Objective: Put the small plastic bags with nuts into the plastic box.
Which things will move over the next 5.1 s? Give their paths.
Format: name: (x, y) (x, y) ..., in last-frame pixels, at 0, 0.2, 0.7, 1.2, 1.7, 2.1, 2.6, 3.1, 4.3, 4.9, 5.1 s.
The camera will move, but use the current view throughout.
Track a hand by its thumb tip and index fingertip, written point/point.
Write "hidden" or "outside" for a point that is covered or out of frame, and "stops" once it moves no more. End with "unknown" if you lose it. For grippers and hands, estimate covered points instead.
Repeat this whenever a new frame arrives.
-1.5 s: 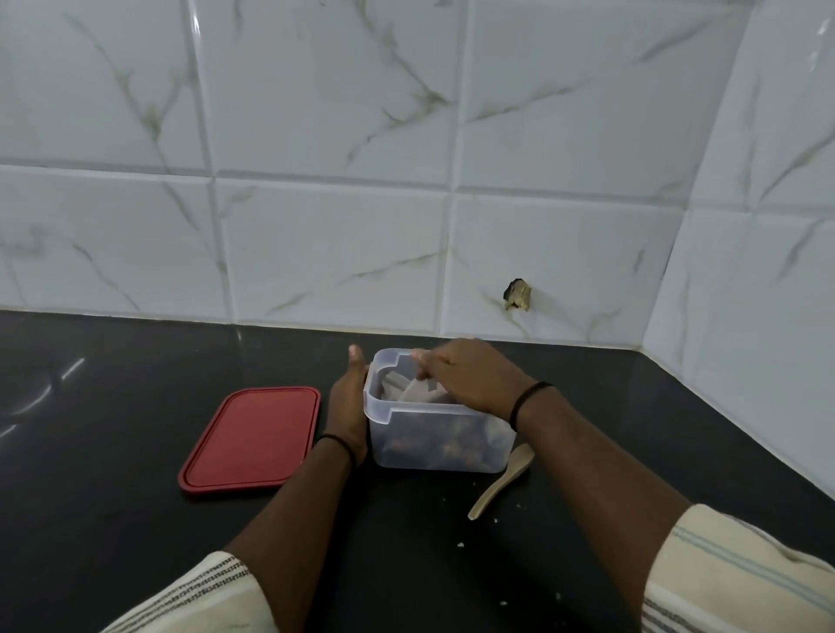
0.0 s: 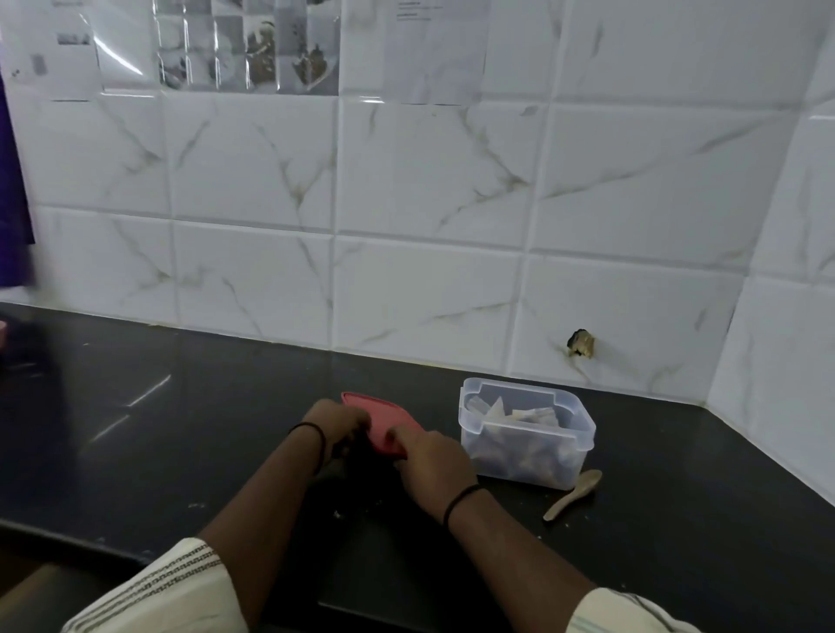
red plastic lid: (382, 420) (402, 406) (525, 386) (522, 403) (520, 405) (522, 405) (526, 401) (520, 374) (518, 359) stops
clear plastic box: (524, 437) (524, 437) (524, 437) (524, 437) (530, 446) (530, 448) (512, 442) (501, 404) (516, 389) stops
small wooden spoon: (574, 495) (574, 495) (574, 495) (574, 495) (574, 495) (574, 495) (574, 495) (574, 495) (574, 495) (592, 428) (609, 414)
left hand: (362, 431)/(359, 436) (374, 358)/(371, 387) (472, 373)/(462, 360) (478, 376)/(478, 383) (478, 394)/(466, 373) (475, 392)/(478, 375) (432, 381)/(448, 413) (451, 373)/(452, 405) (475, 399)/(465, 417) (473, 407)/(454, 417) (477, 408)/(453, 403)
right hand: (396, 445)/(386, 430) (434, 387)/(430, 372) (590, 365)/(593, 351) (583, 404)/(575, 414) (583, 408)/(573, 384) (583, 410)/(568, 415) (511, 428)/(508, 402) (506, 395)/(502, 370) (562, 444)/(599, 469) (591, 434)/(600, 445) (609, 429)/(611, 433)

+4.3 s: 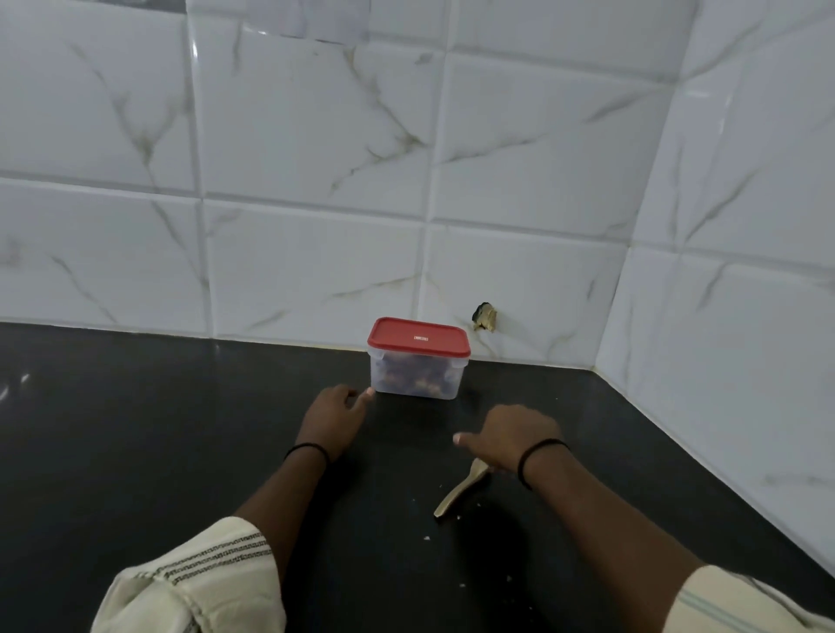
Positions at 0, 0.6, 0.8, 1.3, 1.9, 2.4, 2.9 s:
small wooden spoon: (463, 486) (486, 410) (505, 392) (478, 388) (472, 386) hidden hidden
left hand: (370, 388)/(361, 407) (367, 396)/(349, 407) (373, 397)/(349, 393) (390, 405)/(351, 371) (391, 395)/(360, 366) (390, 395)/(373, 367) (388, 395)/(372, 368)
right hand: (456, 430)/(493, 452) (487, 414)/(496, 423) (506, 406)/(508, 409) (482, 393)/(489, 394) (470, 388)/(484, 391) (473, 379)/(462, 388) (474, 376)/(465, 375)

